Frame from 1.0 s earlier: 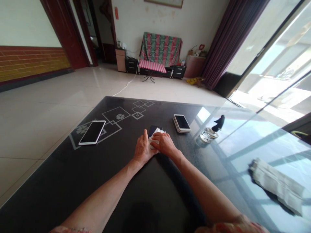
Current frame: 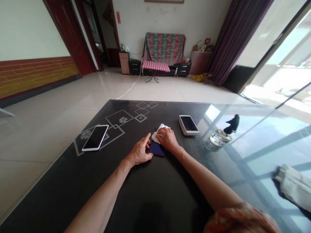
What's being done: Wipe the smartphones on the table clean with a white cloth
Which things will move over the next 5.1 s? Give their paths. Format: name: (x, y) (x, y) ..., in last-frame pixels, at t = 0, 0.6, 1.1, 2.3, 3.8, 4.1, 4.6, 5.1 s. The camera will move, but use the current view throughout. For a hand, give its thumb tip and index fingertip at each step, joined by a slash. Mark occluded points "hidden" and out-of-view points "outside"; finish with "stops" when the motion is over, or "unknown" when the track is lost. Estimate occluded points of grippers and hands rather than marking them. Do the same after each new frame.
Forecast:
white cloth: (157, 134) (161, 142) (161, 143) (156, 136) (157, 139) (159, 148) (161, 129) (161, 150)
right hand: (157, 135)/(157, 135) (163, 148)/(158, 143) (165, 146)/(160, 144) (158, 133)/(157, 133) (159, 136)/(160, 137) (161, 144)/(160, 145) (164, 127)/(165, 129) (163, 147)/(162, 148)

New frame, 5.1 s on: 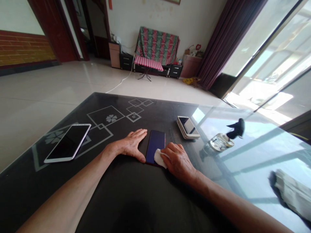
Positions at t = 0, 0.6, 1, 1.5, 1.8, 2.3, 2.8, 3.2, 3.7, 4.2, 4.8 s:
white cloth: (160, 158) (159, 131) (153, 157) (152, 140) (152, 131) (153, 159) (158, 160) (157, 160) (160, 149) (161, 140) (162, 136)
right hand: (163, 154)/(161, 155) (163, 129)/(163, 132) (155, 152)/(151, 151) (153, 137)/(152, 135) (154, 128)/(153, 129) (152, 154)/(152, 155) (157, 155)/(154, 156) (156, 154)/(154, 155) (160, 146)/(158, 146) (161, 143)/(160, 141) (166, 137)/(161, 134)

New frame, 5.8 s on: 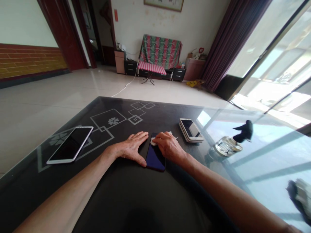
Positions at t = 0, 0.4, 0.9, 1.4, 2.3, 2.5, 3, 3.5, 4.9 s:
white cloth: (155, 141) (153, 136) (154, 151) (156, 146) (149, 159) (157, 163) (158, 165) (155, 165) (158, 165)
right hand: (157, 142)/(151, 143) (155, 136)/(150, 136) (160, 156)/(151, 154) (161, 148)/(154, 147) (154, 160)/(147, 158) (161, 161)/(154, 163) (163, 162)/(156, 166) (160, 163)/(154, 166) (161, 160)/(155, 165)

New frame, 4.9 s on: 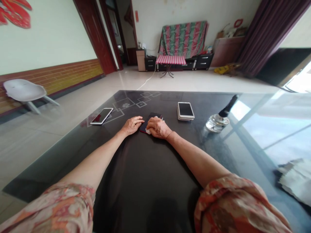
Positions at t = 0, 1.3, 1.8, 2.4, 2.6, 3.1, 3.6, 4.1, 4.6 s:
white cloth: (149, 130) (148, 126) (150, 123) (153, 115) (153, 115) (149, 125) (150, 127) (154, 121) (157, 115)
right hand: (150, 127)/(147, 130) (149, 124)/(147, 124) (151, 121)/(150, 122) (154, 113)/(153, 113) (154, 113)/(153, 113) (150, 123)/(149, 122) (153, 127)/(151, 124) (156, 121)/(155, 119) (159, 114)/(158, 112)

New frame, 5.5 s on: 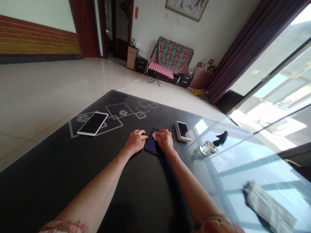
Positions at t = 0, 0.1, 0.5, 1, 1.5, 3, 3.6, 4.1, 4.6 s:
right hand: (157, 135)/(154, 134) (157, 132)/(155, 131) (155, 130)/(153, 129) (152, 138)/(151, 137) (154, 128)/(153, 129) (157, 131)/(154, 129) (159, 129)/(156, 128) (161, 129)/(158, 128) (156, 130)/(153, 131)

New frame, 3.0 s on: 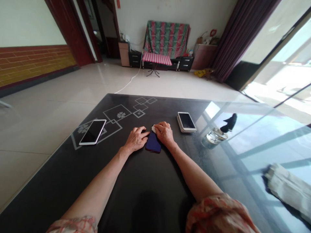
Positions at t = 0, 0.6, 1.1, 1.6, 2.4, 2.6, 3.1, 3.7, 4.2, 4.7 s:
white cloth: (154, 129) (155, 127) (156, 128) (153, 129) (151, 128) (151, 137) (152, 128) (150, 144) (160, 130) (153, 146)
right hand: (156, 127)/(154, 126) (158, 125)/(156, 124) (160, 125)/(157, 124) (155, 127)/(153, 128) (153, 126)/(152, 128) (152, 135)/(150, 136) (154, 126)/(153, 128) (152, 143)/(151, 145) (162, 129)/(159, 128) (157, 146)/(154, 146)

